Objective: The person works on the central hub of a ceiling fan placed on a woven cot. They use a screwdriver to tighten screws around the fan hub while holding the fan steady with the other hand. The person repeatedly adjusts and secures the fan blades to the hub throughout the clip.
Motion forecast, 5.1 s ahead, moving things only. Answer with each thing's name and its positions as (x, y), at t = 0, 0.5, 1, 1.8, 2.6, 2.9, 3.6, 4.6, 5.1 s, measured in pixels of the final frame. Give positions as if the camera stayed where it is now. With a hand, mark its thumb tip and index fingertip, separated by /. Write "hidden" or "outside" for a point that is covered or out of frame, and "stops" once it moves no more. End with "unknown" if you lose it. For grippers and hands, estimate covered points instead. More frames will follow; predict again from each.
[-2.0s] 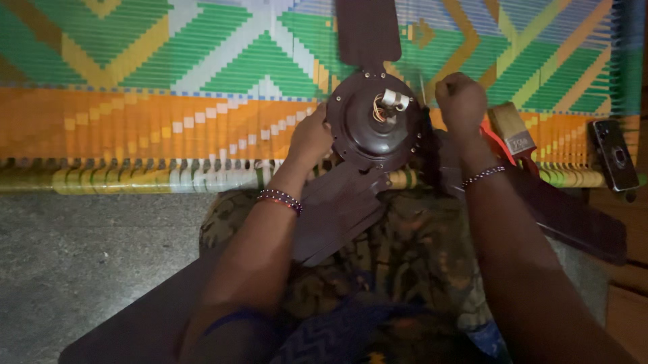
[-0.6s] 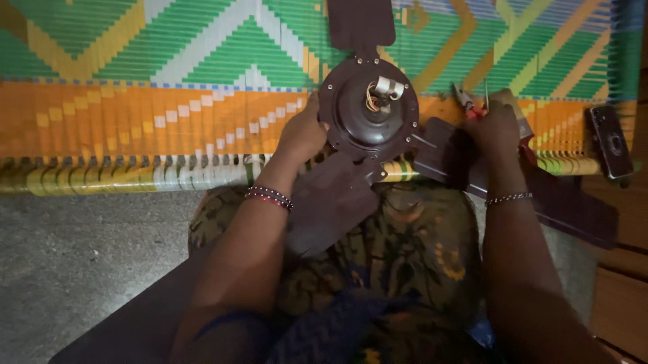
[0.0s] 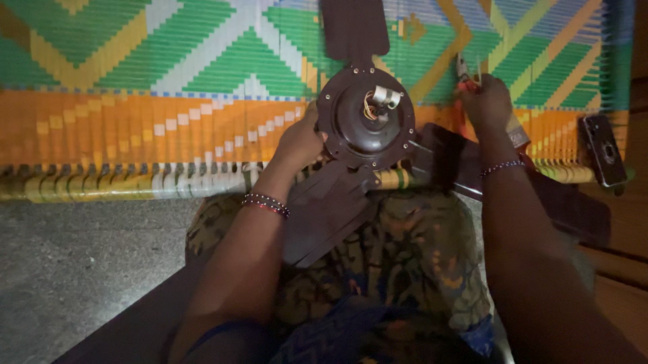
brown ceiling fan hub with two blades: (367, 117) (364, 119) (364, 116) (363, 116) (349, 119) (356, 107) (359, 104) stops
black-handled screwdriver: (480, 81) hidden hidden (505, 83) (434, 91) (413, 84) (415, 81) (414, 89) (410, 85)
paintbrush with dark red handle: (516, 134) (506, 139) (521, 116) (489, 82) stops
left hand: (325, 134)/(312, 98) (323, 135)/(311, 100) (322, 132)/(311, 97) (321, 134)/(307, 98) (312, 147)/(297, 122) (317, 132)/(304, 113) (313, 128)/(319, 120) (318, 135)/(312, 131) (306, 155)/(304, 154)
right hand: (462, 92)/(477, 84) (509, 153)/(525, 142) (506, 131)/(532, 121) (484, 88)/(498, 82) (423, 100)/(423, 100) (406, 89)/(410, 91) (403, 85)/(400, 88) (400, 93)/(403, 90) (400, 91)/(405, 85)

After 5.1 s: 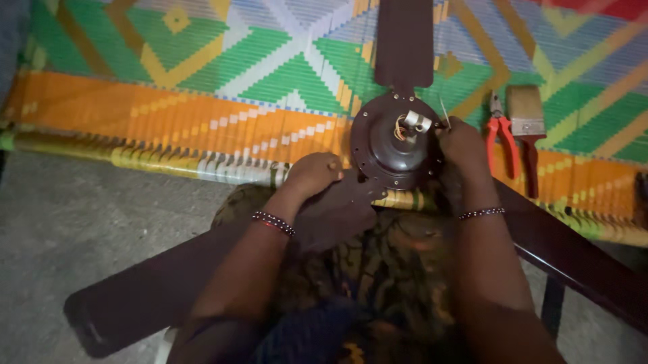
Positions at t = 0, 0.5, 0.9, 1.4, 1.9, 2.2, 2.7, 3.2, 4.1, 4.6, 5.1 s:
separate brown fan blade: (211, 265) (216, 283) (206, 248) (205, 217) (201, 208) (202, 212) (201, 213) (201, 213) (200, 216) (200, 215) (207, 208)
black-handled screwdriver: (449, 126) (466, 109) (455, 114) (388, 168) (375, 167) (378, 167) (372, 171) (373, 168) (372, 164) (414, 162) (432, 142)
left hand: (341, 175)/(339, 174) (330, 170)/(332, 166) (315, 135)/(313, 134) (324, 132)/(324, 129) (323, 133)/(325, 130) (323, 134)/(324, 131) (322, 134)/(323, 132) (323, 135)/(323, 132) (322, 135)/(322, 130) (322, 132)/(323, 132) (341, 139)/(336, 107)
right hand: (438, 131)/(444, 126) (450, 112)/(455, 104) (435, 119)/(440, 106) (395, 189)/(386, 165) (388, 185)/(373, 165) (390, 188)/(376, 166) (382, 189)/(372, 170) (384, 189)/(372, 167) (382, 183)/(369, 160) (404, 169)/(410, 159) (414, 145)/(427, 123)

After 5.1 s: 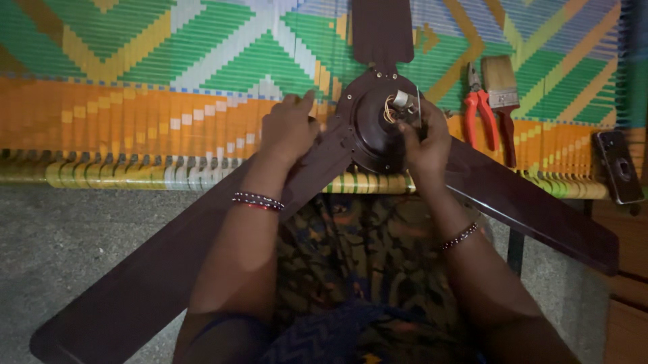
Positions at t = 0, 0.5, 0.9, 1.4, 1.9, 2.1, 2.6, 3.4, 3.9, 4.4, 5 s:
separate brown fan blade: (184, 243) (187, 250) (180, 247) (183, 242) (182, 237) (184, 236) (183, 235) (182, 235) (186, 231) (188, 230) (179, 232)
black-handled screwdriver: (420, 121) (415, 116) (412, 111) (411, 112) (414, 114) (415, 114) (425, 106) (473, 103) (469, 98) (492, 90) (377, 135)
left hand: (321, 125)/(311, 90) (353, 163)/(333, 106) (354, 181)/(333, 125) (348, 182)/(334, 128) (350, 180)/(335, 125) stops
right hand: (401, 126)/(414, 101) (395, 129)/(412, 104) (392, 123)/(413, 96) (395, 116)/(417, 93) (396, 117)/(415, 92) (398, 115)/(415, 91) (408, 106)/(421, 92) (458, 105)/(463, 99) (458, 100)/(460, 97) (479, 82)/(485, 85) (371, 139)/(366, 128)

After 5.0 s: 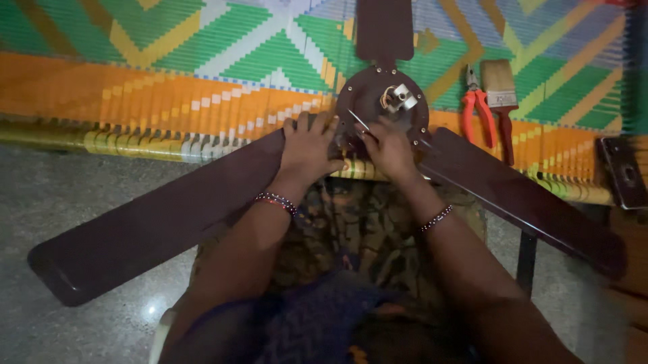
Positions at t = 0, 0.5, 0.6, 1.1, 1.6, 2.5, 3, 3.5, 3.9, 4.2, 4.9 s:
black-handled screwdriver: (369, 130) (359, 136) stops
right hand: (363, 134)/(359, 123) (356, 139)/(353, 130) (357, 139)/(355, 130) (359, 139)/(352, 128) (358, 140)/(349, 128) (355, 138)/(357, 132) (353, 139)/(361, 137) (354, 141)/(357, 129) stops

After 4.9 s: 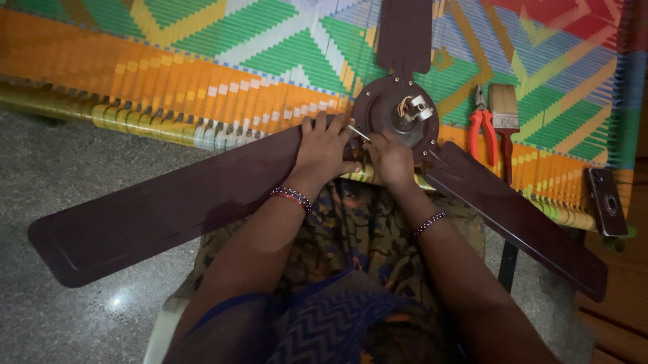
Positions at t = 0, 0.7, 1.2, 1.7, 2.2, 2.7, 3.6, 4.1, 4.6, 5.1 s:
black-handled screwdriver: (370, 141) (365, 141) (377, 132) (366, 139) (367, 137) (423, 110) (422, 127) (397, 129) (394, 132) (391, 133)
right hand: (366, 146)/(369, 139) (364, 142)/(373, 145) (370, 133)/(378, 133) (366, 142)/(370, 142) (361, 143)/(371, 141) (411, 139)/(416, 107) (417, 127)/(412, 121) (382, 137)/(400, 110) (379, 144)/(391, 114) (376, 140)/(391, 112)

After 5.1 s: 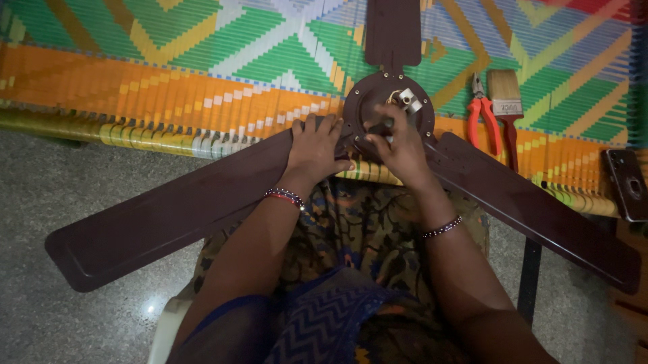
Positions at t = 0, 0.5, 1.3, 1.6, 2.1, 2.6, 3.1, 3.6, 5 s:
black-handled screwdriver: (381, 127) (377, 130) (376, 128) (373, 124) (376, 122) (368, 129) (373, 123) (375, 125) (383, 123)
right hand: (367, 136)/(379, 108) (363, 137)/(364, 120) (358, 131)/(371, 110) (365, 129)/(365, 107) (375, 123)/(373, 105) (370, 132)/(363, 118) (375, 127)/(369, 105) (368, 127)/(371, 106) (370, 123)/(375, 102)

